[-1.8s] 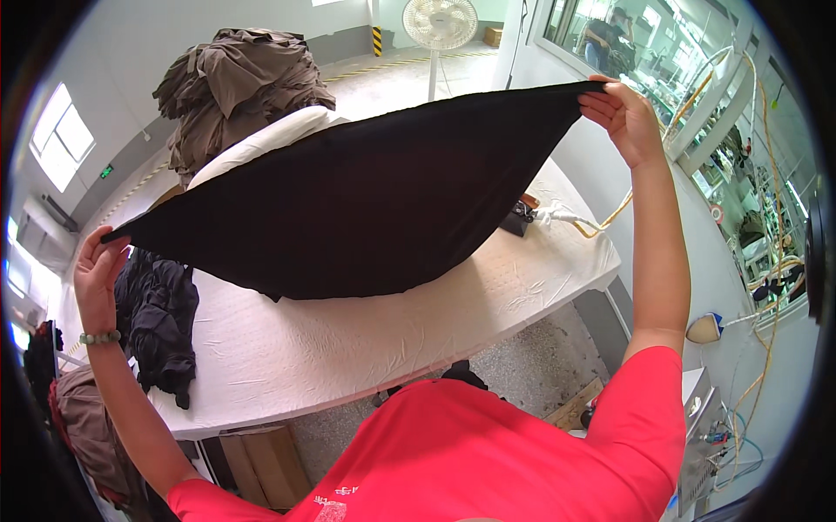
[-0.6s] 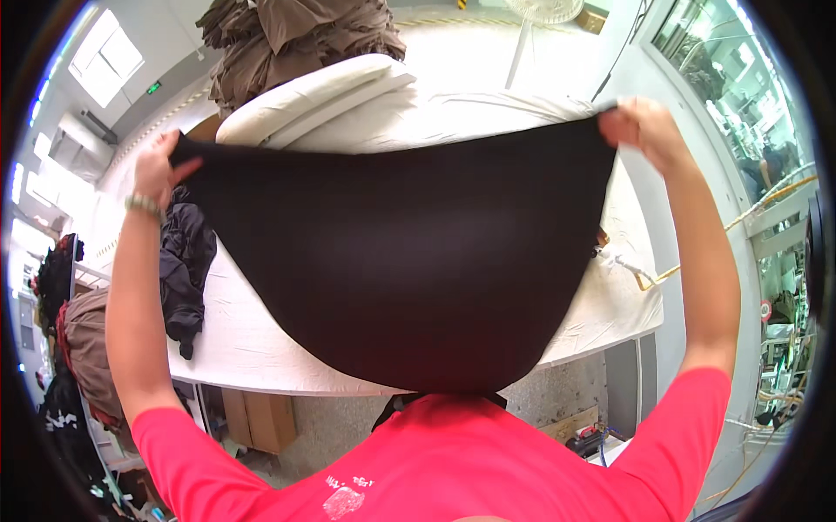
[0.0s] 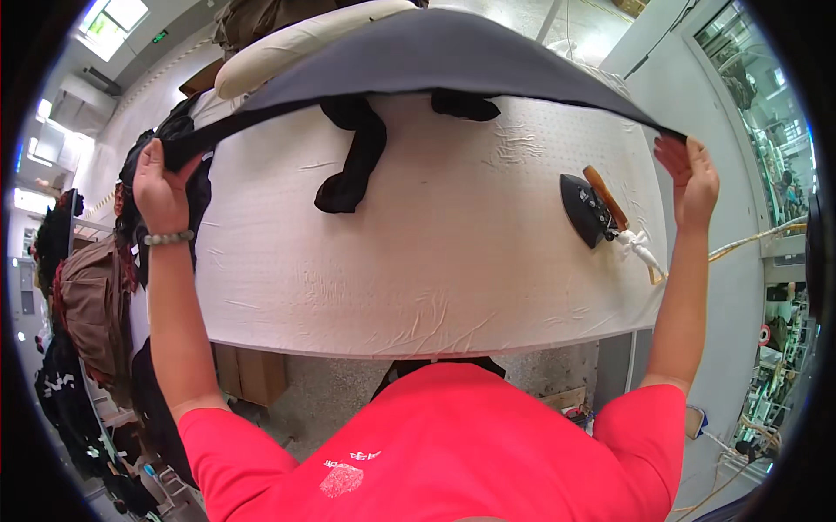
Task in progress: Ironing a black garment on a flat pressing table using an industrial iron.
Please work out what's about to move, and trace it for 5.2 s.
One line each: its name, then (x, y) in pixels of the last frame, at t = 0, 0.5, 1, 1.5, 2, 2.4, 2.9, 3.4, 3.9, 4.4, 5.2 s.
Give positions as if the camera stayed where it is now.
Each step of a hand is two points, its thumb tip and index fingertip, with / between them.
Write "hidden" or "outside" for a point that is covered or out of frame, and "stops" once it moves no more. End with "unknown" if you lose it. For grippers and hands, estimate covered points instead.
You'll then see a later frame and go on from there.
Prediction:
black long-sleeved blouse: (425, 59) (406, 364) (355, 36) (432, 162) (433, 207) (431, 213) (429, 201) (428, 223) (432, 217) (420, 209) (420, 211)
left hand: (145, 143)/(158, 131) (46, 277)/(55, 265) unknown
right hand: (697, 140)/(682, 130) (801, 287)/(799, 263) (772, 106)/(758, 83) (638, 238)/(630, 238) (576, 277)/(575, 280) (572, 275)/(574, 280) (622, 263)/(625, 265) (601, 301)/(604, 303) (566, 235)/(575, 224) (440, 80)/(445, 71) (440, 88)/(444, 82)

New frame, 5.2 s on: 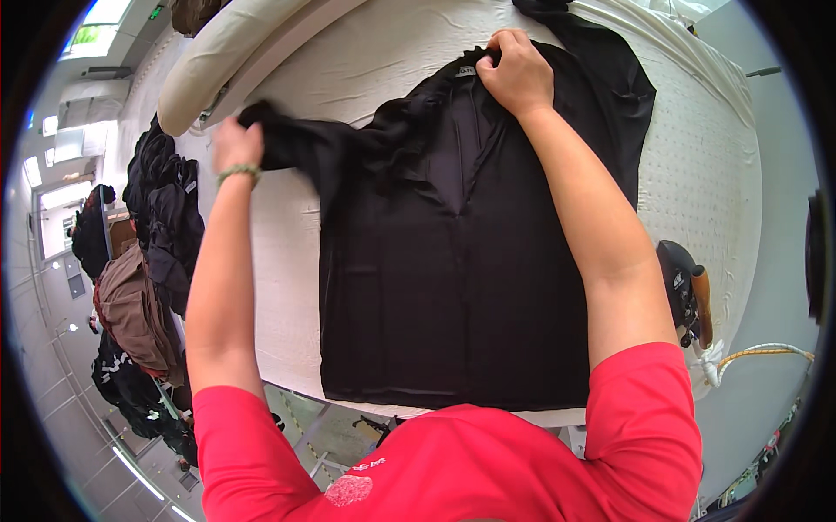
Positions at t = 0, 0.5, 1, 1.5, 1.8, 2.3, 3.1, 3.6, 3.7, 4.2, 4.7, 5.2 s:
black long-sleeved blouse: (460, 248) (471, 249) (472, 247) (470, 244) (470, 240) (468, 245) (482, 249) (472, 279) (468, 287) (463, 278) (466, 271) (452, 261)
left hand: (273, 125)/(252, 120) (398, 115)/(384, 99) (385, 100)/(372, 92) (380, 150)/(393, 135) (394, 111)/(404, 99) (424, 102)/(445, 84) (421, 94)/(470, 90) (449, 139)/(461, 121) (454, 158)/(456, 142) (458, 406)/(461, 400) (457, 403)/(462, 399) (460, 380)/(462, 367)
right hand: (489, 58)/(496, 48) (518, 75)/(527, 54) (514, 57)/(508, 45) (508, 105)/(503, 95) (481, 93)/(477, 83) (465, 88)/(460, 76) (444, 399)/(440, 370) (463, 404)/(476, 392) (478, 408)/(484, 399) (476, 409)/(473, 396) (469, 407)/(470, 391) (472, 406)/(477, 386)

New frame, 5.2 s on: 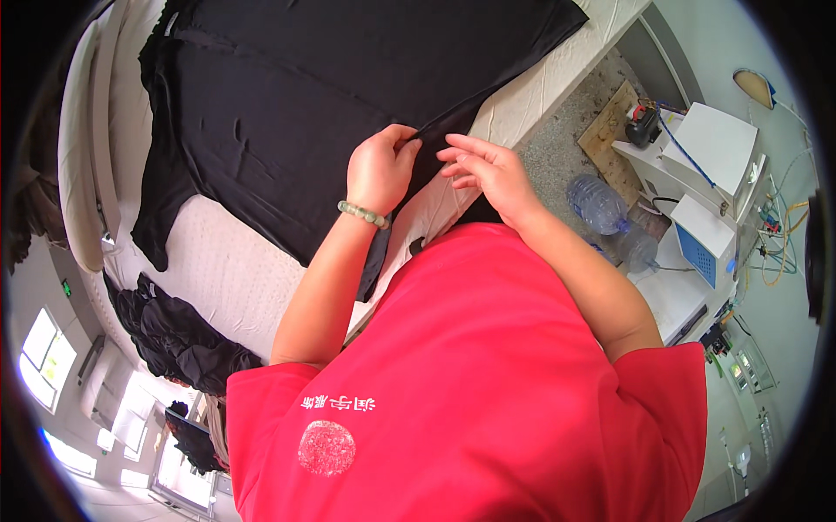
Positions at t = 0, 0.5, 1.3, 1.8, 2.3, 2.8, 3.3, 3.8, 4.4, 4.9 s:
black long-sleeved blouse: (327, 98) (349, 93) (360, 97) (343, 77) stops
left hand: (417, 145)/(410, 137) (221, 50)/(231, 46) (252, 48)/(241, 62) (288, 123)/(256, 104) (231, 96)/(207, 85) (198, 52)/(189, 31) (179, 53)/(191, 22) (243, 119)/(217, 103) (370, 174)/(339, 151) (336, 256)/(317, 227)
right hand: (460, 153)/(448, 139) (456, 152)/(455, 155) (453, 151)/(464, 168) (398, 114)/(394, 81) (261, 15)/outside (217, 35)/(190, 17) (433, 158)/(384, 146) (283, 8)/outside (411, 100)/(376, 74) (466, 82)/(439, 55)

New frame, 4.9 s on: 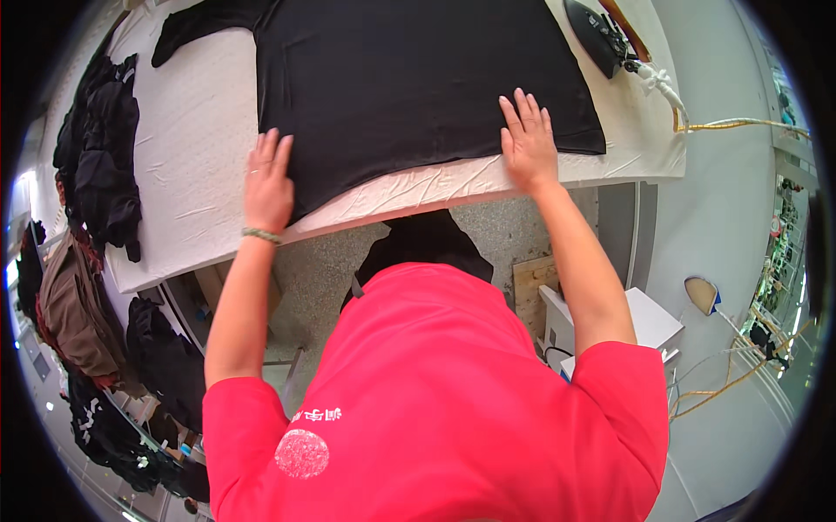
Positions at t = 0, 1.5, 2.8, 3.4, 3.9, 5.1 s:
black long-sleeved blouse: (408, 65) (425, 50) (436, 76) (392, 81) (406, 44) (406, 44)
left hand: (291, 171)/(304, 133) (509, 122)/(517, 99) (398, 146)/(390, 125) (249, 166)/(245, 181) (302, 174)/(295, 167) (397, 151)/(401, 114)
right hand: (494, 130)/(495, 98) (589, 142)/(597, 149) (586, 126)/(591, 116) (394, 125)/(394, 95) (378, 155)/(370, 124) unknown

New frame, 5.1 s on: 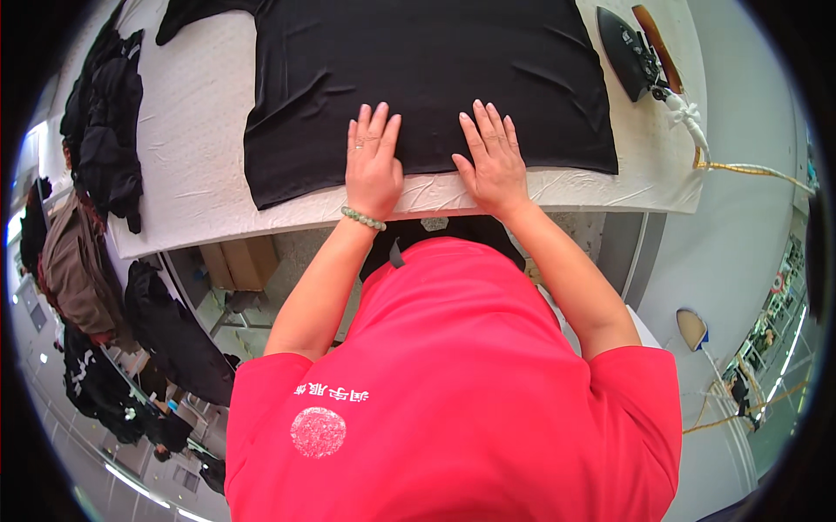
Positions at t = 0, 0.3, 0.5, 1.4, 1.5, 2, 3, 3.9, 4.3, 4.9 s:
iron with wooden handle: (635, 54) (635, 54) (635, 54) (635, 54) (635, 54) (635, 54) (635, 54) (634, 49) outside outside
left hand: (393, 153)/(400, 116) (404, 174)/(413, 138) (421, 186)/(433, 155) (392, 72)/(387, 43) (391, 30)/(392, 0) (391, 20)/outside outside outside outside outside

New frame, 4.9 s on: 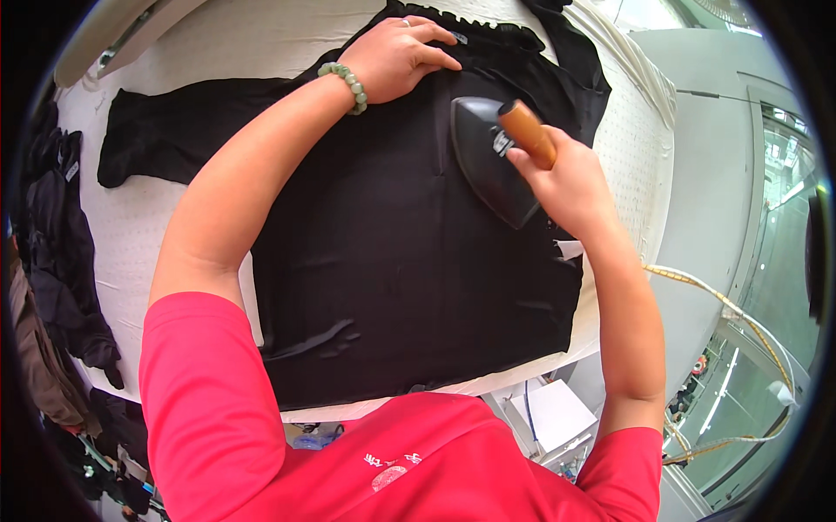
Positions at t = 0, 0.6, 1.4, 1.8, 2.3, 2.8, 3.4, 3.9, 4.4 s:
iron with wooden handle: (500, 157) (470, 119) (467, 193) (494, 214) (448, 269) (445, 373) (534, 358) (599, 304) (603, 298)
left hand: (437, 63)/(454, 65) (431, 52)/(454, 55) (431, 53)/(449, 60) (433, 116)/(473, 101) (344, 251)/(356, 219) (364, 345)/(367, 324) (440, 382)/(431, 359) (444, 387)/(442, 371) (494, 343)/(502, 321)
right hand: (512, 146)/(532, 137) (488, 106)/(502, 97) (498, 214)/(503, 172) (507, 215)/(526, 185) (460, 287)/(472, 266) (461, 399)/(461, 382) (541, 366)/(559, 340) (606, 301)/(611, 298) (553, 334)/(550, 337)

